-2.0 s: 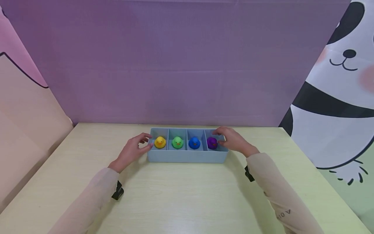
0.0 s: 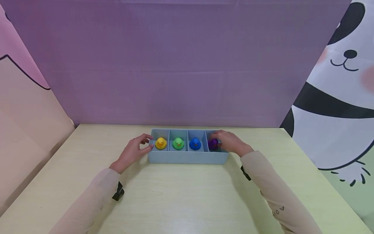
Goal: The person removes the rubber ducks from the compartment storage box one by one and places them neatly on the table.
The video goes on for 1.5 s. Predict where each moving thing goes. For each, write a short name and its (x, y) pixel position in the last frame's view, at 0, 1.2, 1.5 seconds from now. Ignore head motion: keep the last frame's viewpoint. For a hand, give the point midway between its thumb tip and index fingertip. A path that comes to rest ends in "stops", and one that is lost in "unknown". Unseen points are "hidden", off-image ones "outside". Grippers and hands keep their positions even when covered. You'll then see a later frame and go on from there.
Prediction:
purple rubber duck: (214, 144) (217, 136) (219, 132)
right hand: (220, 143) (224, 135) (226, 132)

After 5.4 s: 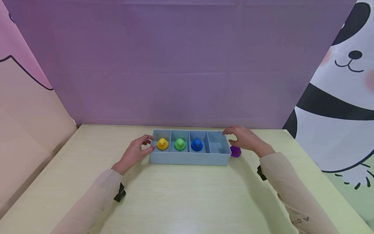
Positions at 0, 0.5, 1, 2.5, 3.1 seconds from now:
right hand: (232, 138) (221, 138) (211, 139) (203, 142) (203, 142)

